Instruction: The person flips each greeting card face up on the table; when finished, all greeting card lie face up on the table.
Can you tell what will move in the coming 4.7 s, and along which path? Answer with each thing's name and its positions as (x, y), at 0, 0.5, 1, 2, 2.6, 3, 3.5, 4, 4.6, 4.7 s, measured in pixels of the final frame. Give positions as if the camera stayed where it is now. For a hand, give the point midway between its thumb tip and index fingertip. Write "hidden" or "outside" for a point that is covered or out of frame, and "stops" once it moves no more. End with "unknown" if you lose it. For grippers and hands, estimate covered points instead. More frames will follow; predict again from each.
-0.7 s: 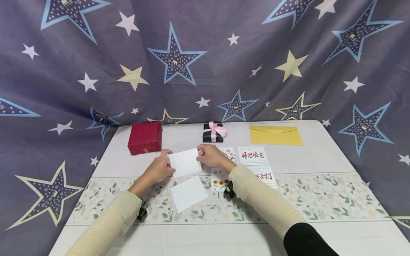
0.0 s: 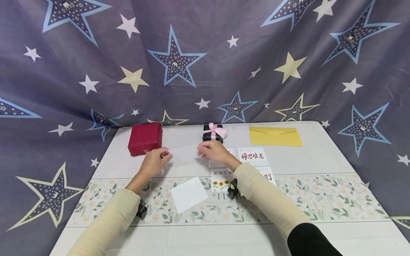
greeting card with pink flowers: (184, 154) (185, 157) (188, 153) (191, 158) stops
left hand: (168, 156) (169, 154) (171, 153) (177, 158) (179, 160) (178, 159) (174, 169) (173, 184) (175, 194) (175, 194)
right hand: (194, 148) (195, 147) (193, 154) (196, 157) (198, 159) (198, 159) (194, 169) (193, 180) stops

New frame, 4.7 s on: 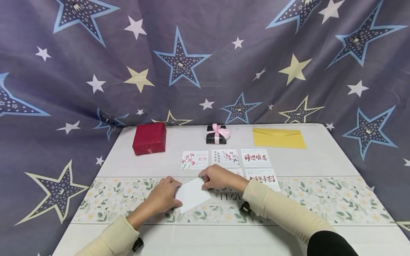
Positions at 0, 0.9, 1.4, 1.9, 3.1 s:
greeting card with red calligraphy: (192, 195) (193, 194) (193, 185) (192, 168) (194, 180)
left hand: (178, 193) (180, 194) (176, 182) (176, 167) (182, 178)
right hand: (196, 182) (197, 181) (199, 173) (202, 161) (200, 175)

